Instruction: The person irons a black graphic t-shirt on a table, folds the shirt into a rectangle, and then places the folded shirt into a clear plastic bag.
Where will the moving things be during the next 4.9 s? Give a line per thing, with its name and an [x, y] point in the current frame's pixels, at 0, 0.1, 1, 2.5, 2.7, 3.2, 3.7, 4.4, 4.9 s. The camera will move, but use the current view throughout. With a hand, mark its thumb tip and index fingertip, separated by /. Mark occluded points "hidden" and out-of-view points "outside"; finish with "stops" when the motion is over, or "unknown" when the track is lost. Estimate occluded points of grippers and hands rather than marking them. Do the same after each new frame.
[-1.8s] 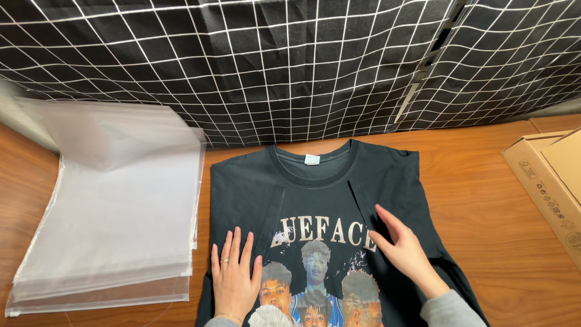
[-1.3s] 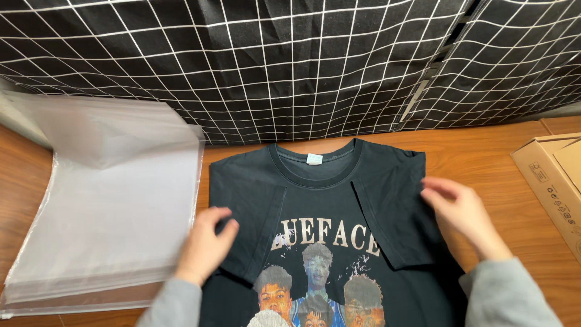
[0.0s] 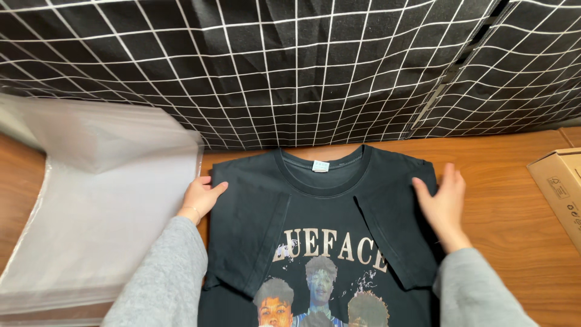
black graphic t-shirt: [322, 254] [325, 256] outside [327, 311] [327, 311] [327, 311] [327, 311] [331, 292] [336, 294]
right hand: [413, 181]/[438, 169] [417, 188]/[441, 182] outside [451, 273]/[471, 241] [344, 243]/[352, 213] [398, 208]/[405, 186] [324, 283]/[321, 256] [428, 237]/[452, 219] [471, 198]/[480, 196]

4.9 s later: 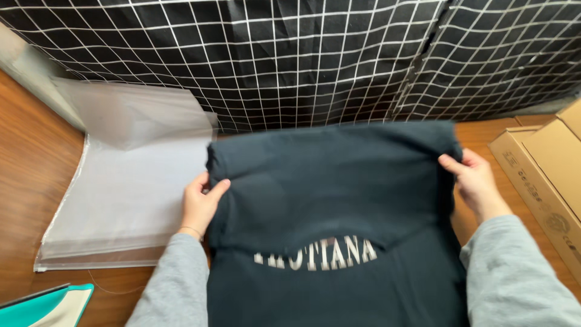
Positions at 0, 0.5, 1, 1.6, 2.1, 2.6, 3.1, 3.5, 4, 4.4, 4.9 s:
black graphic t-shirt: [334, 227] [341, 252] [340, 252] [340, 255] [341, 255] [341, 255] [341, 255] [341, 255] [341, 255] [340, 255] [364, 269]
left hand: [228, 184]/[223, 183] [220, 268]/[222, 260] [237, 279]/[227, 290] [228, 292]/[220, 294] [283, 257]/[267, 223] [265, 226]/[253, 202] [247, 231]/[240, 210] [245, 243]/[241, 220] [236, 259]/[238, 234] [228, 269]/[237, 251] outside/[264, 326]
right hand: [440, 161]/[447, 159] [468, 258]/[459, 235] [464, 252]/[459, 255] [470, 259]/[473, 250] [407, 232]/[411, 214] [414, 207]/[423, 190] [323, 290]/[322, 266] [429, 285]/[438, 266] outside/[241, 302] outside/[225, 307] outside

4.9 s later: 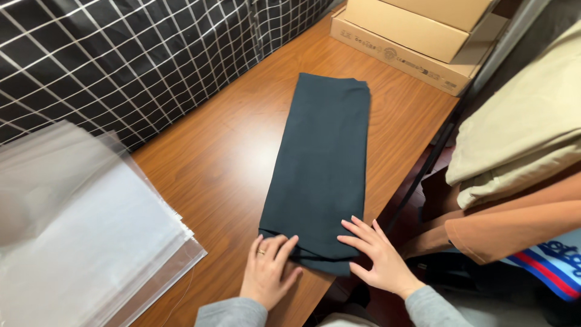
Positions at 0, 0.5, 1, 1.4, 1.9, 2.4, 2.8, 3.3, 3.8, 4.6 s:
black graphic t-shirt: [322, 165] [323, 162] [333, 196] [327, 177] [331, 175] [294, 190] [290, 186] [279, 168] [278, 176] [265, 183]
left hand: [297, 266]/[294, 237] [264, 251]/[285, 230] [284, 197]/[295, 186] [300, 156]/[287, 157] [290, 174]/[280, 179] [237, 185]/[235, 193] [228, 186]/[231, 200] [219, 191]/[222, 197] [276, 205]/[259, 181] [283, 239]/[284, 225]
right hand: [350, 264]/[336, 239] [354, 246]/[345, 241] [380, 216]/[380, 223] [375, 147]/[367, 159] [364, 181]/[370, 182] [360, 171]/[362, 178] [303, 141]/[308, 149] [305, 144]/[321, 154] [331, 179]/[348, 184] [286, 206]/[280, 187]

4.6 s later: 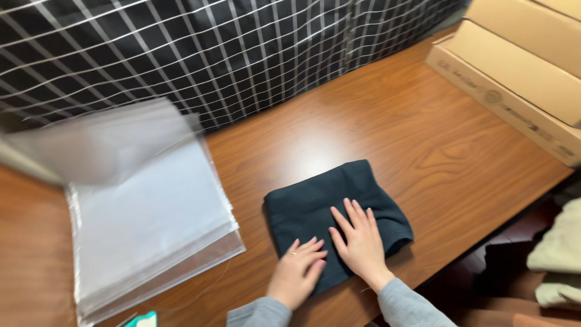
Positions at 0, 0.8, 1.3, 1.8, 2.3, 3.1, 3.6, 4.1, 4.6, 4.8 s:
black graphic t-shirt: [336, 223] [395, 237] [395, 237] [404, 205] [416, 185] stops
clear plastic zip bag: hidden [155, 227] [275, 226] [275, 227] [264, 224] [270, 219] [269, 222] [277, 234] [298, 247] [306, 250]
left hand: [321, 263]/[325, 248] [215, 239]/[216, 235] [322, 193]/[319, 184] [330, 270]/[316, 231] [327, 231]/[302, 202] [372, 254]/[378, 253] [373, 242]/[371, 248] [338, 203]/[343, 208] [288, 184]/[287, 183] [271, 186]/[271, 185]
right hand: [332, 229]/[332, 208] [347, 227]/[358, 201] [375, 230]/[390, 206] [390, 220]/[399, 202] [415, 193]/[414, 186] [374, 258]/[373, 261] [378, 250]/[384, 261] [399, 240]/[403, 252] [431, 242]/[433, 251] [443, 244]/[444, 252]

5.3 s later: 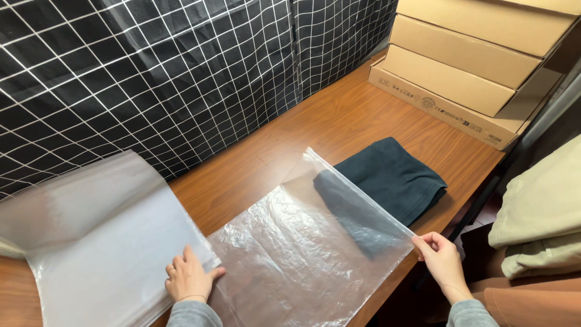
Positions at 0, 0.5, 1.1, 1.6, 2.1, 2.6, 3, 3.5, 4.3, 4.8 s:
black graphic t-shirt: [379, 191] [379, 191] [379, 191] [379, 191] [379, 191] [397, 179] [378, 224] [348, 233] [348, 233] [342, 269]
clear plastic zip bag: [300, 254] [282, 251] [239, 226] [238, 226] [237, 229] [237, 228] [234, 228] [236, 237] [237, 239] [258, 226]
left hand: [226, 268]/[188, 248] [187, 241]/[196, 241] [333, 245]/[321, 236] [324, 249]/[319, 242] [312, 245]/[319, 247] [315, 253]/[322, 237] [312, 244]/[312, 226] [314, 250]/[303, 225] [318, 250]/[308, 216] [333, 212]/[332, 212]
right hand: [414, 238]/[416, 248] [391, 252]/[393, 258] [329, 296]/[335, 301] [329, 276]/[334, 279] [366, 243]/[357, 217] [390, 214]/[377, 197] [361, 265]/[341, 246] [307, 220]/[300, 219] [340, 210]/[341, 192] [361, 254]/[352, 243]

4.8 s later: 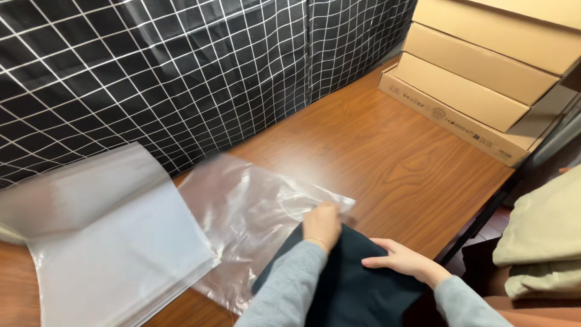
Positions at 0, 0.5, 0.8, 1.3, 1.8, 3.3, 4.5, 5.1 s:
black graphic t-shirt: [343, 277] [350, 243] [346, 239] [334, 189] [337, 180] [357, 160] stops
clear plastic zip bag: [259, 227] [351, 184] [356, 185] [342, 178] [344, 181] [336, 185] [333, 189] [339, 189]
left hand: [335, 217]/[334, 217] [356, 244]/[364, 235] [292, 231]/[295, 221] [280, 242]/[288, 225] [284, 243]/[287, 229] [261, 238]/[257, 235] [372, 267]/[375, 274] [290, 247]/[294, 255]
right hand: [361, 262]/[353, 251] [393, 238]/[384, 242] [379, 261]/[375, 260] [372, 195]/[376, 195] [326, 243]/[324, 214] [409, 262]/[409, 262] [386, 269]/[394, 282] [407, 266]/[413, 279]

